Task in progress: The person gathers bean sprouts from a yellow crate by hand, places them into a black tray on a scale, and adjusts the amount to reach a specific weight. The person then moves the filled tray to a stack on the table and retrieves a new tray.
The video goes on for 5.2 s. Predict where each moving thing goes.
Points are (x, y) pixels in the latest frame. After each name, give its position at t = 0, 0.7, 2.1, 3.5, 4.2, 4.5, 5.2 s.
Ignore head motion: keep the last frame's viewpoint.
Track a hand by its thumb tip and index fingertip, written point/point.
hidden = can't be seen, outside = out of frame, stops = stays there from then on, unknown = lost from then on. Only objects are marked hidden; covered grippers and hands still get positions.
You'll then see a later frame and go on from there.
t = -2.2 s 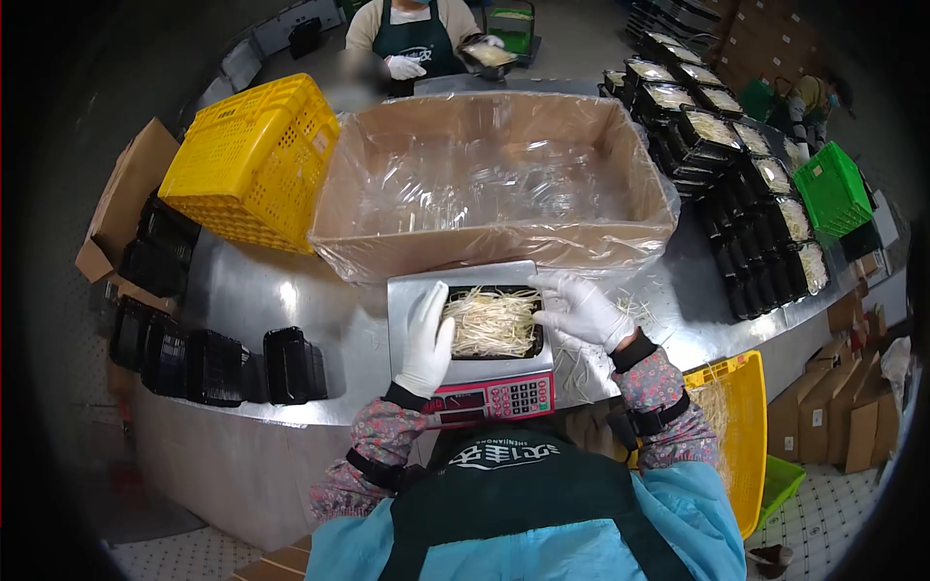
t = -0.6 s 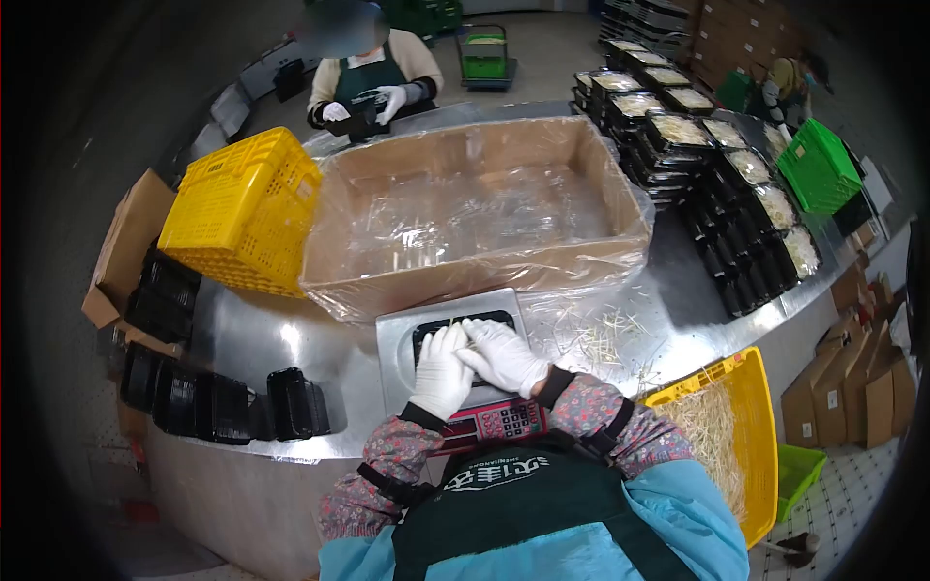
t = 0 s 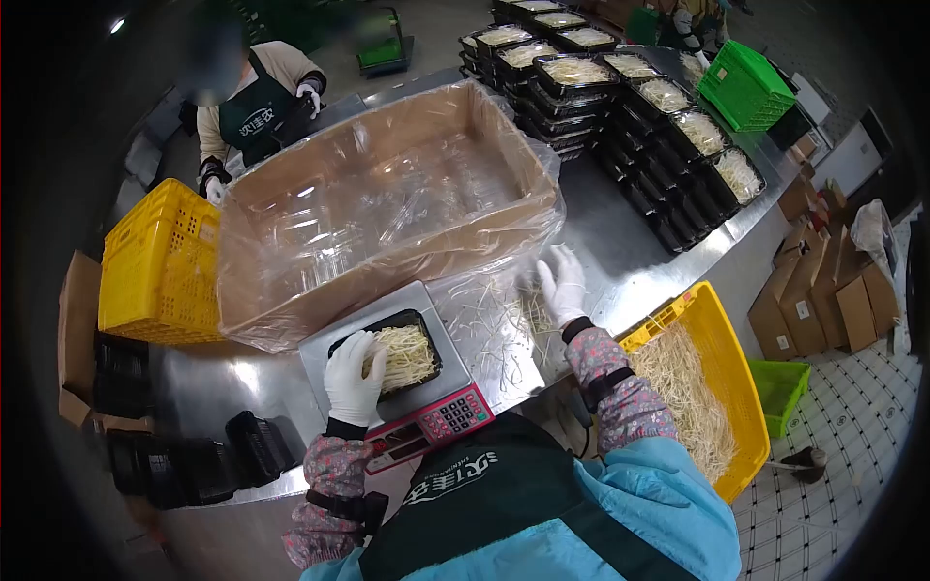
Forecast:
black plastic tray of bean sprouts: (387, 356) (386, 354) (359, 380) (397, 350) (389, 354) (399, 344) (400, 345)
left hand: (379, 355)/(369, 335) (380, 369)/(361, 340) (368, 398)/(348, 365) (349, 363)/(333, 333) (308, 376)/(296, 350) (409, 344)/(406, 318) (336, 366)/(326, 341)
right hand: (537, 268)/(553, 248) (495, 339)/(500, 331) (448, 308)/(450, 302) (458, 302)/(450, 288) (442, 299)/(434, 278) (392, 357)/(402, 309) (408, 195)/(415, 157)

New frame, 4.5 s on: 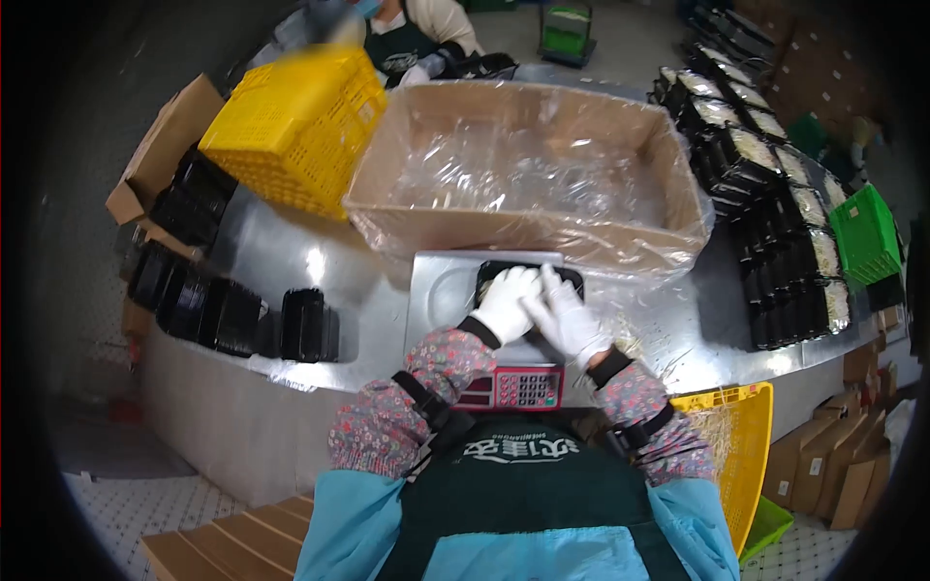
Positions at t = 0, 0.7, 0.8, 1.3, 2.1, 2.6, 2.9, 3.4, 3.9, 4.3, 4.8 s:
black plastic tray of bean sprouts: (530, 298) (531, 299) (531, 299) (531, 299) (531, 299) (529, 302) (527, 305) (529, 306) (571, 315) (714, 283) (718, 238)
clear plastic lid: hidden (566, 178) (566, 178) (594, 182) (615, 159) (536, 299) (532, 304) (535, 305) (585, 316) (725, 282) (722, 236)
left hand: (536, 304)/(544, 280) (478, 286)/(481, 259) (447, 296)/(447, 272) (526, 324)/(524, 274) (441, 311)/(425, 272) (490, 274)/(490, 263) (486, 280)/(491, 272) (480, 314)/(479, 307) (521, 325)/(517, 313) (609, 305)/(617, 289) (473, 308)/(475, 298)
right hand: (524, 306)/(549, 269) (580, 178)/(598, 150) (577, 194)/(581, 166) (603, 196)/(610, 173) (637, 147)/(630, 140) (568, 280)/(582, 277) (560, 271)/(563, 281) (575, 318)/(588, 323) (613, 338)/(624, 326) (736, 304)/(733, 298) (711, 249)/(718, 257)

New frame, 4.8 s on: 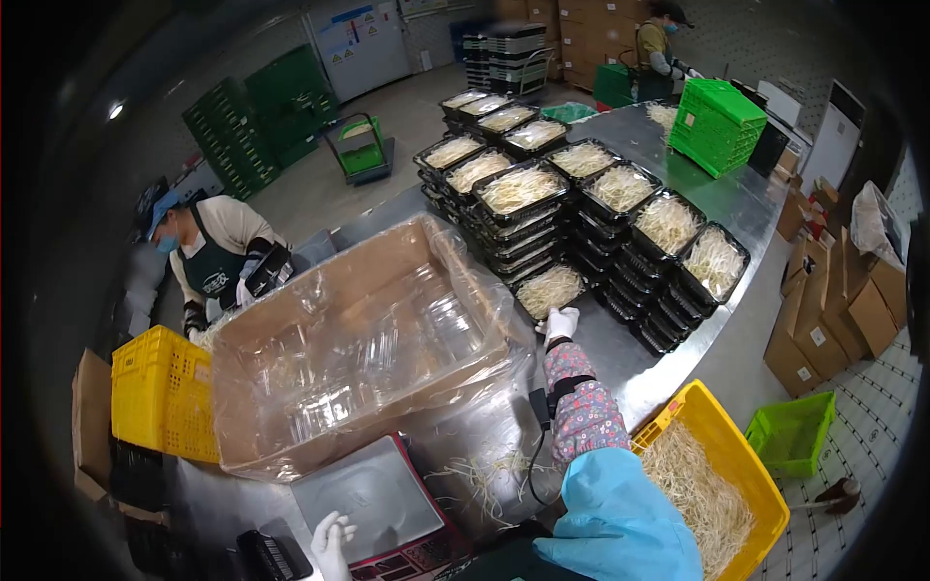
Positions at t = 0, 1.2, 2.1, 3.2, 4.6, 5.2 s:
black plastic tray: (266, 556) (279, 472) (510, 436) stops
left hand: (332, 526)/(333, 515) (294, 512)/(286, 503) (688, 547)/(711, 508) (685, 554)/(708, 514) (701, 540)/(713, 513) (627, 533)/(636, 522)
right hand: (549, 306)/(562, 307) (656, 471)/(652, 457) (715, 559)/(748, 530) (703, 560)/(719, 541) (726, 546)/(734, 525) (666, 555)/(671, 532)

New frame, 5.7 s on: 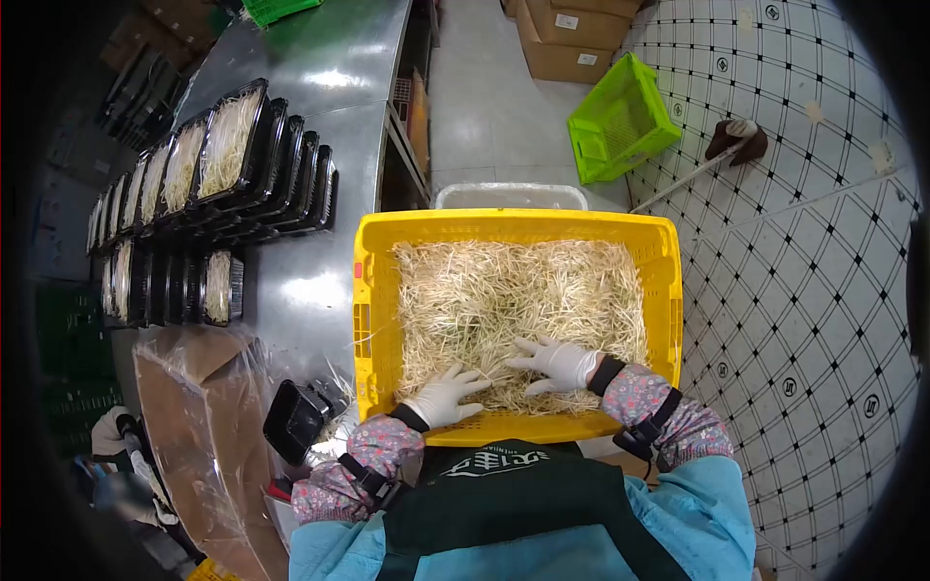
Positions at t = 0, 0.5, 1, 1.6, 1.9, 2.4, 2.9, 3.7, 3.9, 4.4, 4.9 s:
bunch of bean sprouts: hidden hidden hidden (480, 317) (471, 343) (493, 320) (509, 334) (498, 339) (502, 354) (514, 331) (493, 344)
left hand: (478, 406)/(482, 379) (485, 407)/(484, 371) (470, 340)/(458, 311) (457, 338)/(457, 298) (467, 386)/(438, 324) (433, 384)/(443, 357) (487, 369)/(482, 303) (477, 381)/(495, 351) (481, 390)/(473, 331) (492, 351)/(486, 324) (468, 359)/(453, 324)
right hand: (527, 393)/(508, 359) (516, 390)/(494, 354) (471, 327)/(462, 298) (508, 324)/(494, 289) (518, 360)/(482, 314) (537, 311)/(523, 280) (531, 355)/(531, 288) (511, 341)/(506, 300) (531, 338)/(533, 278) (540, 328)/(542, 321) (511, 322)/(513, 285)

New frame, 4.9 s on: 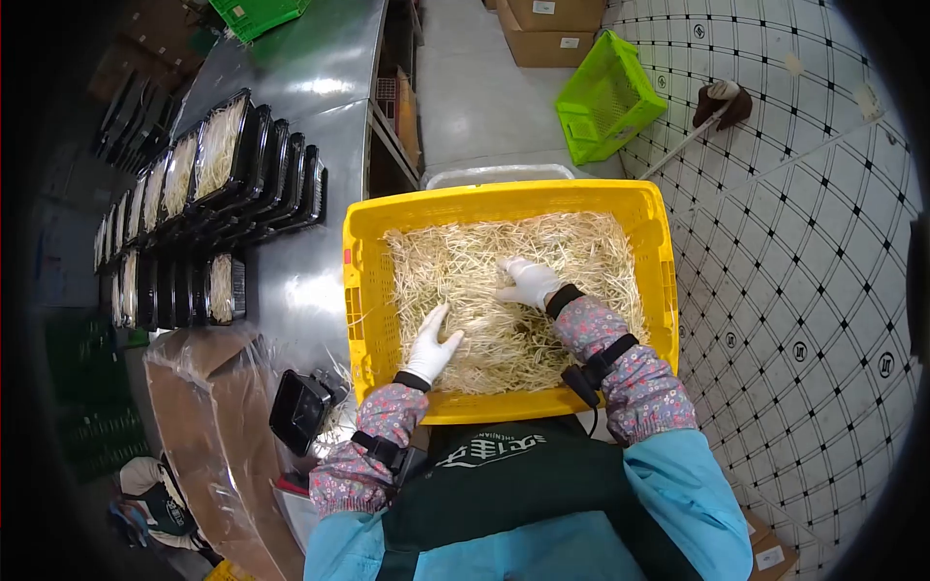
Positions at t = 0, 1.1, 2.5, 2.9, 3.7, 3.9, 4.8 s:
black plastic tray: (301, 411) (301, 411) (305, 433) (271, 489) (310, 544) (311, 550) (309, 543)
bunch of bean sprouts: (484, 320) (468, 308) (465, 324) (334, 402) (310, 532) stops
left hand: (461, 336)/(444, 303) (441, 378)/(438, 347) (283, 461)/(283, 454) (286, 487)/(240, 499) (315, 557)/(291, 555) stops
right hand: (499, 296)/(500, 260) (486, 339)/(478, 269) (484, 350)/(468, 297) (360, 427)/(325, 397) (331, 554)/(303, 548) (326, 562)/(288, 554) (319, 537)/(290, 536)

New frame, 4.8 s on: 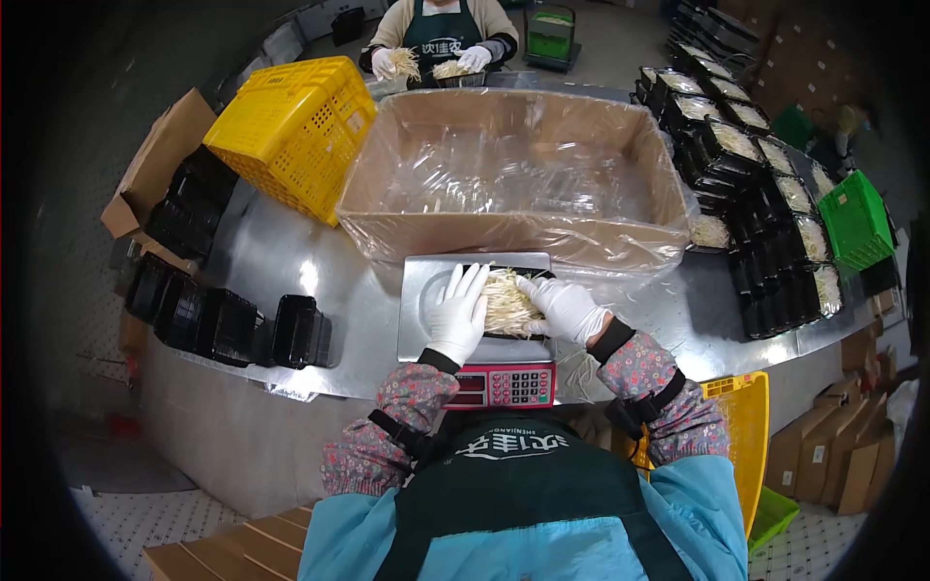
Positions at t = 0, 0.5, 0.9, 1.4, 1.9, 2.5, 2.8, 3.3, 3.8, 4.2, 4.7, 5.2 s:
left hand: (483, 300)/(484, 269) (463, 305)/(472, 269) (498, 295)/(460, 248) (509, 332)/(488, 265) (470, 328)/(437, 253) (499, 330)/(483, 260) (488, 335)/(456, 263) (509, 330)/(498, 265) (514, 325)/(505, 266) (498, 300)/(497, 272) (449, 284)/(443, 257) (463, 305)/(453, 271)
right hand: (528, 328)/(523, 282) (583, 295)/(581, 285) (560, 330)/(582, 267) (568, 302)/(571, 299) (591, 321)/(603, 264) (594, 290)/(598, 286) (512, 302)/(512, 286) (514, 286)/(519, 255) (569, 285)/(581, 246) (615, 322)/(618, 315) (584, 267)/(584, 261) (542, 288)/(542, 258)

